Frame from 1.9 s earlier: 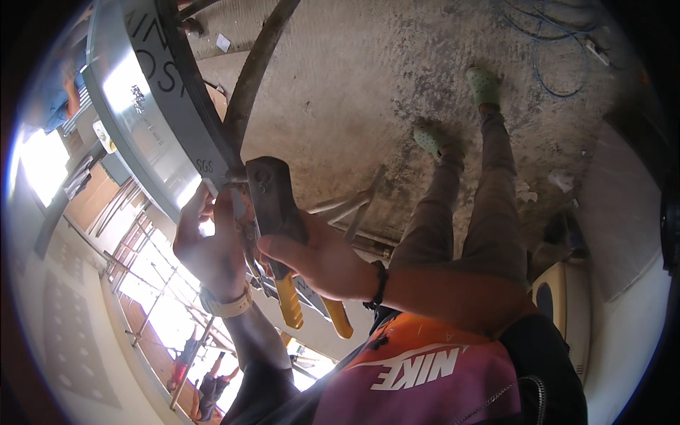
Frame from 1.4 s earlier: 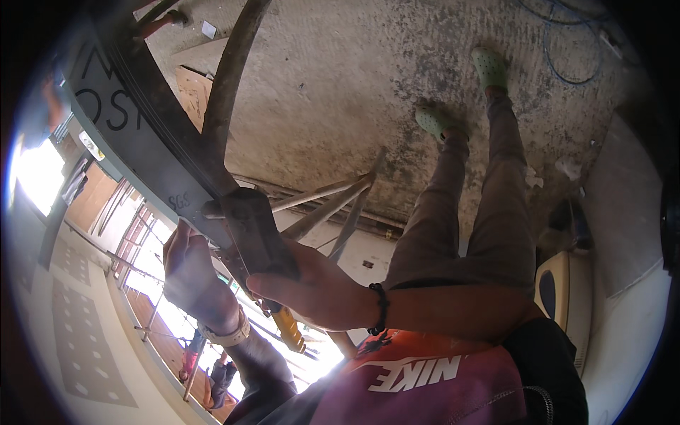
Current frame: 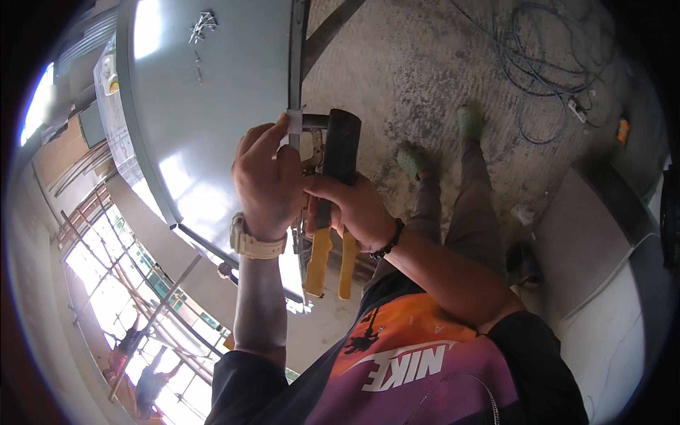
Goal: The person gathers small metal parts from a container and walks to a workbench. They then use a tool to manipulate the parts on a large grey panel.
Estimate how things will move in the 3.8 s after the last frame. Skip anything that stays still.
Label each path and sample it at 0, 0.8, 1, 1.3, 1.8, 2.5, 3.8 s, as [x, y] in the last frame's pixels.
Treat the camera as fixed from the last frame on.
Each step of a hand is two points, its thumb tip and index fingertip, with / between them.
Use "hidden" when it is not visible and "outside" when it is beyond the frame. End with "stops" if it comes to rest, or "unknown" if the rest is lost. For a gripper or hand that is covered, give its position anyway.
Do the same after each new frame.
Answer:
yellow-handled rivet gun: [336, 186] [340, 178] [345, 178] [355, 165] [343, 190] [335, 179] [349, 174]
left hand: [283, 150]/[284, 119] [344, 247]/[319, 214] [344, 243]/[322, 215] [340, 247]/[319, 219] [330, 246]/[316, 221] [337, 246]/[325, 221] [327, 242]/[313, 224]
right hand: [308, 182]/[304, 188] [336, 152]/[340, 170] [357, 154]/[352, 169] [408, 152]/[397, 166] [375, 165]/[334, 172] [347, 167]/[337, 182] [397, 167]/[374, 164]

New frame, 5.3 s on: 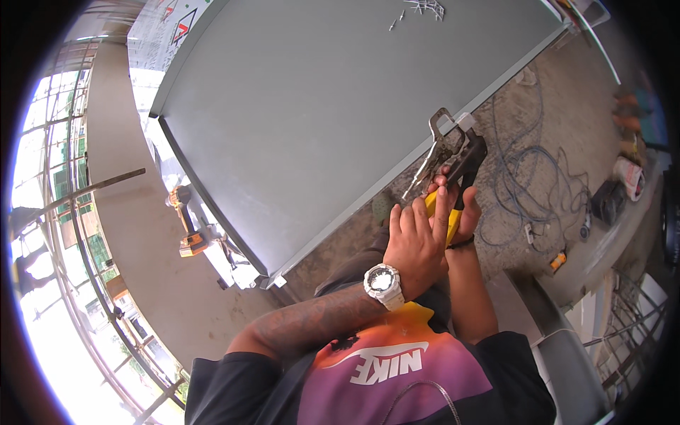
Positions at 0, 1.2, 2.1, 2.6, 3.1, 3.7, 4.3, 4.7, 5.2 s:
yellow-handled rivet gun: [460, 178] [549, 251] hidden hidden [196, 270] [197, 281] [215, 264] [220, 254] [218, 288]
metal locking C-clamp pliers: [441, 146] [441, 146] [441, 146] [441, 146] [441, 146] [440, 139] [441, 170] [386, 185] [237, 241]
left hand: [439, 250]/[439, 188] [473, 270]/[498, 260] [395, 195]/[439, 101] [478, 353]/[509, 270] [240, 285]/[219, 263] [225, 286]/[218, 279] [240, 275]/[231, 272] [243, 266]/[229, 261] [234, 255]/[236, 230]
right hand: [477, 192]/[448, 171] [502, 236]/[504, 229] [523, 268]/[554, 224] [479, 352]/[538, 281] [449, 158]/[439, 165] [443, 141]/[439, 158] [447, 186]/[446, 188] [399, 205]/[410, 207] [260, 242]/[277, 241]

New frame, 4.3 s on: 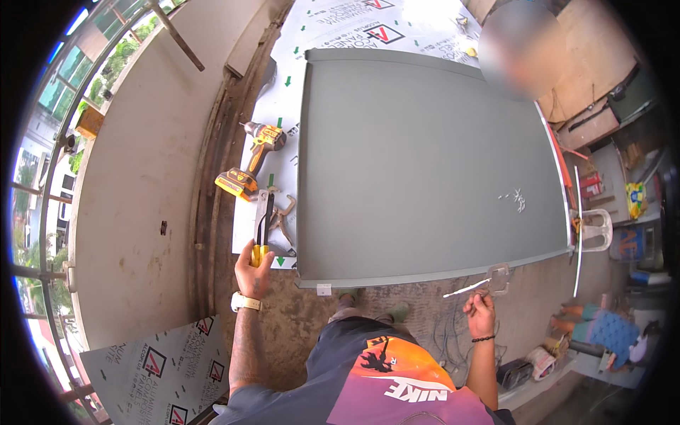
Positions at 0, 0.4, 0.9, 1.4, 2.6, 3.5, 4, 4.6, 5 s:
yellow-handled rivet gun: [262, 225] [268, 220] [268, 243] stops
metal locking C-clamp pliers: [487, 284] [472, 274] [423, 246] [278, 207] [290, 225] [290, 225] [290, 225] hidden hidden
large grey panel: [425, 170] [425, 170] [425, 170] [425, 170] [435, 178] [456, 209] [485, 215] [500, 213] [499, 212]
left hand: [271, 254]/[254, 242] [270, 246]/[256, 231] [344, 244]/[346, 224] [266, 217]/[258, 185] [289, 178]/[281, 159] [327, 214]/[307, 194] [405, 294]/[394, 266] [426, 124]/[418, 104] [419, 117]/[413, 113]
right hand: [479, 294]/[477, 295] [464, 289]/[464, 293] [402, 256]/[396, 262] [421, 291]/[421, 285] [419, 281]/[415, 276] [483, 310]/[478, 307] [515, 306]/[511, 304] [519, 320]/[514, 317] [523, 312]/[518, 313]

